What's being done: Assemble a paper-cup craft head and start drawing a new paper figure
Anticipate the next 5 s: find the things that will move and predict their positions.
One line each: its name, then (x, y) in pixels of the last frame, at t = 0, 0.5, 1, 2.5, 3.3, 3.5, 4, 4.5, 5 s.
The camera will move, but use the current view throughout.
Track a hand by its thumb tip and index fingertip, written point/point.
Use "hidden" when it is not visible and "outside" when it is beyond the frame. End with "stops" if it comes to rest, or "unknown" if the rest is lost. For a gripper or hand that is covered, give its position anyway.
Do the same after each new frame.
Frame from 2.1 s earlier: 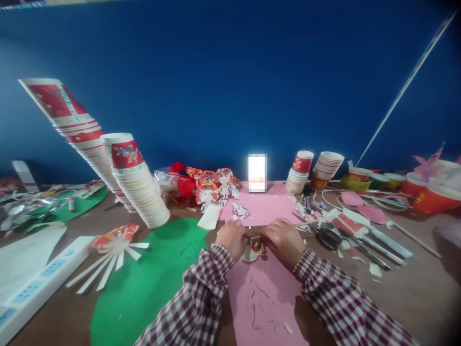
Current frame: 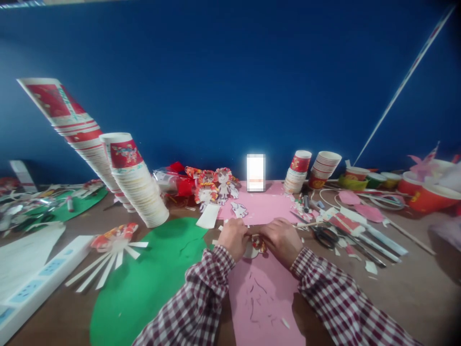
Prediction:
paper-cup craft head with white strips: (254, 248) (254, 247) (254, 245) (262, 258) (257, 253) (256, 254) (256, 255) (255, 256) (254, 263)
thin wooden stick: (297, 226) (297, 226) (297, 225) (311, 236) (306, 238) stops
left hand: (248, 236)/(249, 238) (248, 235)/(250, 237) (249, 234)/(253, 233) (254, 240)/(258, 240) (237, 215)/(240, 208) (233, 212)/(236, 203) (229, 208)/(229, 199) (230, 208)/(231, 200) (252, 228)/(253, 214)

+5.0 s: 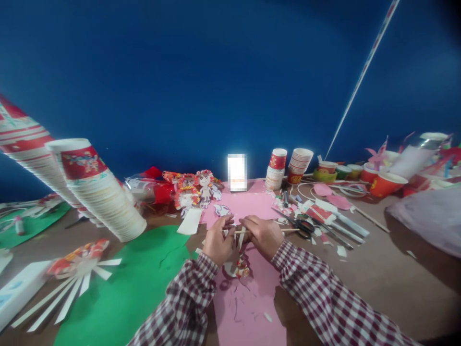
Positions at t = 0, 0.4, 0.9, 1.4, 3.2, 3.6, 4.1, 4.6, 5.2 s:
paper-cup craft head with white strips: (237, 264) (235, 266) (233, 267) (233, 264) (230, 254) stops
thin wooden stick: (282, 231) (281, 231) (280, 230) (284, 231) hidden (359, 268) (376, 313) (363, 298) (356, 291)
left hand: (234, 229)/(235, 215) (234, 239)/(238, 220) (235, 237)/(238, 221) (236, 232)/(239, 226) (218, 284)/(221, 269) (171, 307)/(179, 287) unknown

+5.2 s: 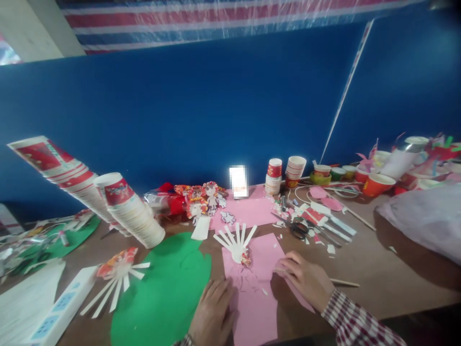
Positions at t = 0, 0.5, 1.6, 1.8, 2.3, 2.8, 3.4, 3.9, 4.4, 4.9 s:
paper-cup craft head with white strips: (238, 251) (242, 252) (238, 253) (238, 255) (238, 256) (235, 255) (241, 259) stops
thin wooden stick: (336, 282) (330, 267) (326, 277) (326, 277) (324, 276) (290, 231) (278, 225) stops
left hand: (232, 311)/(238, 287) (240, 246)/(244, 241) (237, 237)/(237, 236) (237, 235)/(238, 235) (240, 231)/(239, 224) (235, 227)/(233, 226) stops
right hand: (283, 268)/(280, 268) (282, 254)/(275, 248) (279, 261)/(273, 262) (280, 261)/(273, 262) (278, 260)/(273, 260) (258, 226)/(253, 224) (249, 222)/(244, 218) (247, 225)/(241, 221) stops

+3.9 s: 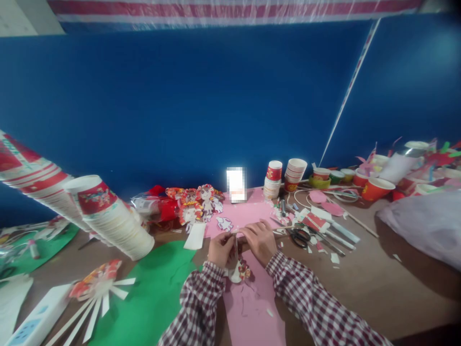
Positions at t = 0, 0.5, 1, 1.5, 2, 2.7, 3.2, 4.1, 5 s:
left hand: (236, 237)/(235, 235) (235, 236)/(234, 232) (234, 235)/(234, 233) (235, 236)/(235, 234) (235, 237)/(235, 235) (234, 234)/(232, 247) (237, 234)/(237, 242) stops
right hand: (246, 233)/(239, 229) (246, 235)/(237, 230) (245, 235)/(238, 230) (242, 238)/(236, 232) (241, 240)/(236, 236) (241, 241)/(235, 237) (242, 239)/(237, 237) (241, 238)/(241, 240) (240, 241)/(239, 242)

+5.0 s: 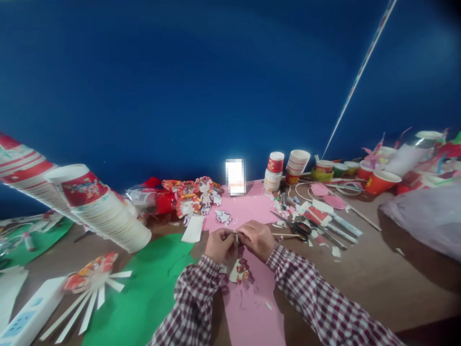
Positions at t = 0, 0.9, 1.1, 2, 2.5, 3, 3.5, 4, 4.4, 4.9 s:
left hand: (235, 235)/(236, 236) (237, 232)/(237, 236) (237, 233)/(238, 235) (238, 234)/(232, 223) (236, 232)/(237, 243) (234, 232)/(236, 240) (236, 234)/(238, 235) (237, 235)/(232, 223) stops

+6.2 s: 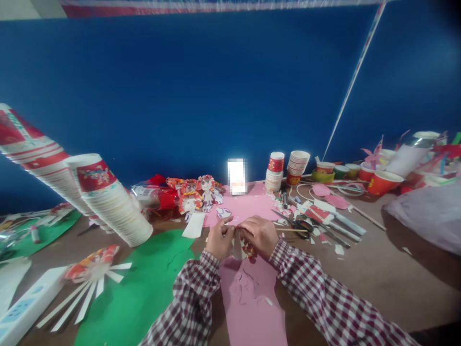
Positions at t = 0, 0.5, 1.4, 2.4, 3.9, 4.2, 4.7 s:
left hand: (235, 226)/(234, 218) (236, 227)/(238, 236) (236, 230)/(239, 231) (237, 229)/(240, 232) (239, 233)/(238, 228) (239, 232)/(242, 231) (237, 230)/(239, 236)

